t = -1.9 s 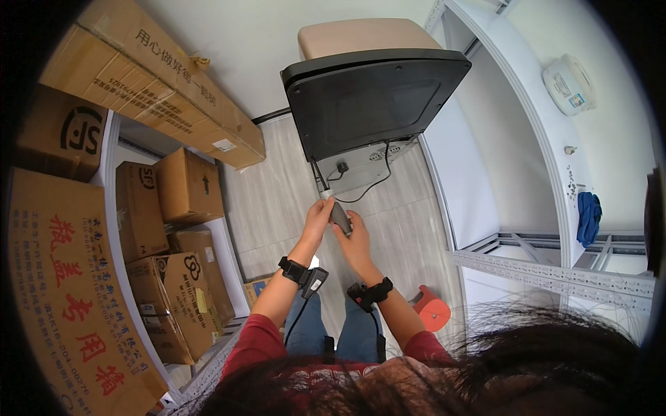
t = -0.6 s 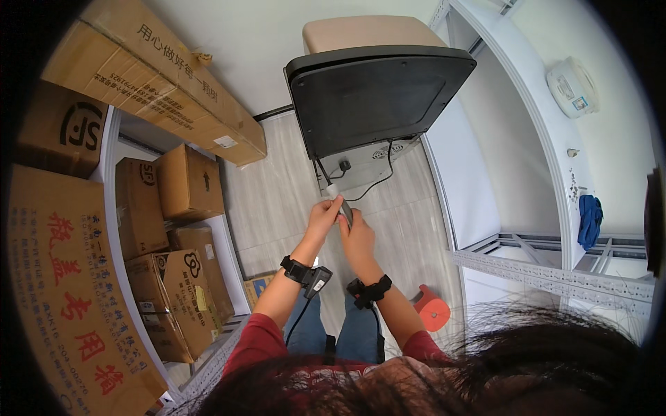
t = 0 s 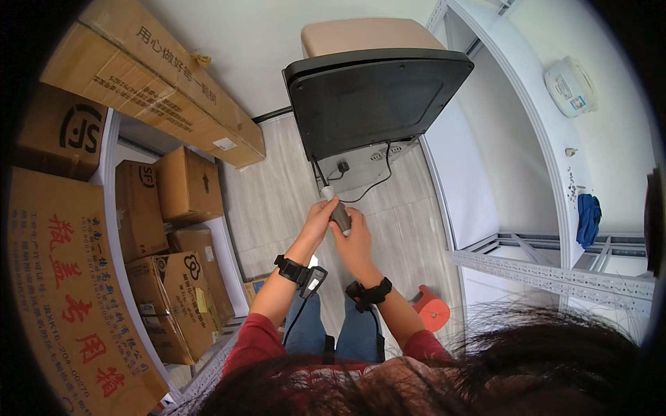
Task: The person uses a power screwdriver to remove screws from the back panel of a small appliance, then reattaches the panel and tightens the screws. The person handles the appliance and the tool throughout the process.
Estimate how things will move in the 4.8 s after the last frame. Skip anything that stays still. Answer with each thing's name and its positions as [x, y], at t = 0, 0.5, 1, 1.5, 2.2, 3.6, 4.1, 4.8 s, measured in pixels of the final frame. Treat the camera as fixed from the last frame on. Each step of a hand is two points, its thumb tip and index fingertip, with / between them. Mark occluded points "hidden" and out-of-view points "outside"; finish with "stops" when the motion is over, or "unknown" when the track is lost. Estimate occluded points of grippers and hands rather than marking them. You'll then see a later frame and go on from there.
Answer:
gray and white screwdriver: [333, 201] [335, 199] [335, 199] [336, 202] [335, 205] [400, 226] [394, 211] [415, 201]
left hand: [334, 194]/[342, 207] [333, 197]/[341, 208] [335, 198]/[342, 208] [338, 202]/[341, 211] [332, 206]/[336, 210] [368, 174]/[376, 181] [352, 165]/[362, 171] [364, 181]/[370, 179]
right hand: [335, 221]/[347, 208] [339, 224]/[348, 207] [339, 222]/[349, 205] [339, 226]/[352, 209] [336, 231]/[350, 213] [405, 247]/[411, 233] [405, 231]/[409, 215] [420, 219]/[424, 208]

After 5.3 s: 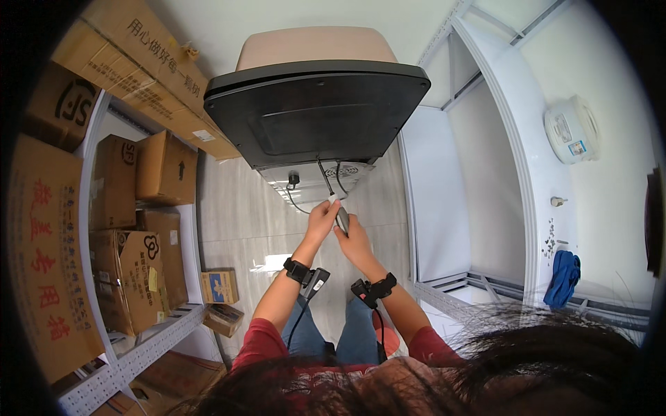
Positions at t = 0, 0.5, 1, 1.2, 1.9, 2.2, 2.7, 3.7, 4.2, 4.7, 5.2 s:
gray and white screwdriver: [336, 205] [337, 203] [336, 199] [338, 199] [338, 199] [339, 202] [339, 202] [327, 208] stops
left hand: [337, 201]/[334, 214] [339, 196]/[335, 212] [338, 192]/[331, 210] [340, 192]/[333, 210] [339, 192]/[342, 208] [340, 197]/[340, 210] [341, 199]/[338, 212] [328, 201]/[332, 208] [318, 199]/[321, 209] [325, 202]/[317, 214] [325, 202]/[317, 213]
right hand: [334, 227]/[344, 218] [336, 222]/[346, 213] [345, 215]/[343, 210] [346, 214]/[344, 210] [338, 219]/[348, 206] [337, 223]/[350, 208] [338, 221]/[349, 205] [327, 231]/[333, 222] [319, 229]/[327, 220] stops

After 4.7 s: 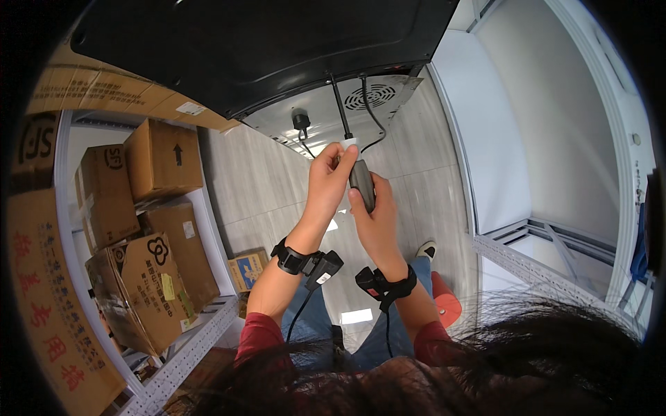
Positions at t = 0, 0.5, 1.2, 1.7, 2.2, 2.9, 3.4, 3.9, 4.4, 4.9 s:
gray and white screwdriver: [355, 157] [354, 155] [363, 154] [362, 153] [365, 155] [369, 158] stops
left hand: [354, 145]/[346, 165] [355, 144]/[345, 164] [355, 142]/[360, 158] [358, 141]/[358, 153] [368, 146]/[374, 153] [362, 144]/[360, 156] [315, 131]/[313, 81] [312, 129]/[310, 84] [308, 133]/[311, 83] [307, 135]/[311, 83]
right hand: [351, 190]/[363, 173] [353, 187]/[362, 173] [365, 187]/[379, 166] [367, 188]/[381, 164] [365, 186]/[378, 173] [376, 187]/[379, 180] [382, 182]/[387, 174] stops

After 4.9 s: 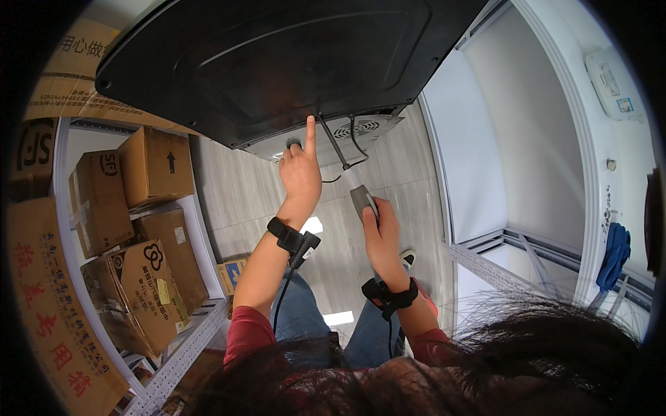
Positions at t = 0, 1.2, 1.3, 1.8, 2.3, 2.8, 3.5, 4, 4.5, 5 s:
gray and white screwdriver: [355, 184] [357, 181] [358, 179] [359, 174] [362, 172] [360, 172] [363, 176] [366, 177] [427, 177] [443, 173]
right hand: [366, 208]/[368, 201] [367, 204]/[370, 199] [367, 203]/[370, 199] [374, 203]/[381, 184] [370, 201]/[381, 179] [364, 208]/[372, 183] [373, 208]/[385, 183] [377, 211]/[390, 187] [428, 207]/[437, 188] [448, 197]/[453, 181]

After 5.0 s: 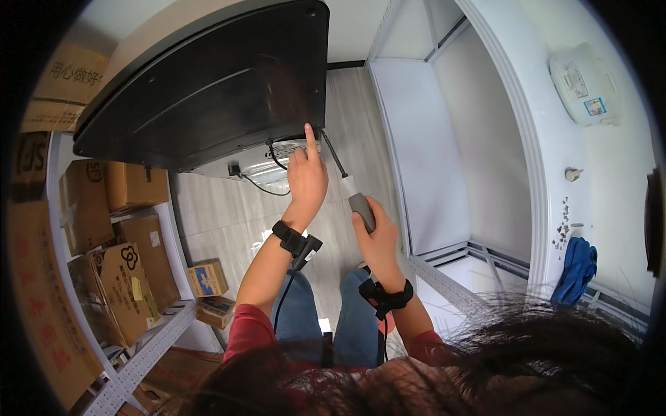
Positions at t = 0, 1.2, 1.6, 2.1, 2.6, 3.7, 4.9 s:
gray and white screwdriver: [353, 191] [350, 188] [356, 198] [368, 220] [366, 224] [351, 163] [346, 161]
left hand: [315, 161]/[304, 125] [307, 165]/[306, 127] [313, 152]/[309, 142] [313, 139]/[320, 142] [314, 137]/[317, 152] [337, 130]/[346, 144] [327, 141]/[336, 144]
right hand: [356, 214]/[365, 198] [353, 209]/[362, 193] [360, 220]/[368, 204] [373, 243]/[382, 224] [371, 249]/[381, 228] [351, 194]/[365, 175] [348, 190]/[359, 173]

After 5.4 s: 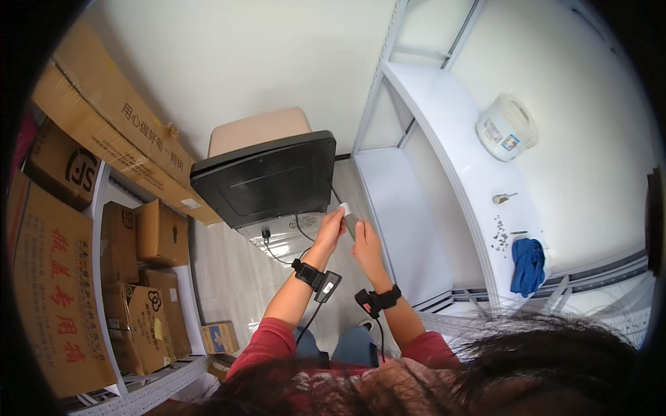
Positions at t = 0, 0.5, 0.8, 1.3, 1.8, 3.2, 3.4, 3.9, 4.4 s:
gray and white screwdriver: [348, 213] [339, 204] [340, 203] [338, 204] [341, 206] [337, 210] [343, 207] [340, 210] [342, 226]
left hand: [341, 205]/[344, 218] [334, 193]/[343, 203] [337, 194]/[340, 208] [338, 196]/[340, 212] [339, 201]/[344, 213] [333, 206]/[339, 212] [339, 203]/[344, 210] [340, 207]/[342, 212] [321, 200]/[331, 214]
right hand: [351, 226]/[356, 217] [339, 222]/[349, 211] [347, 220]/[357, 206] [341, 222]/[348, 213] [346, 228]/[351, 217] [344, 229]/[354, 214] [345, 228]/[355, 214] [340, 232]/[352, 218] [343, 245]/[350, 236]

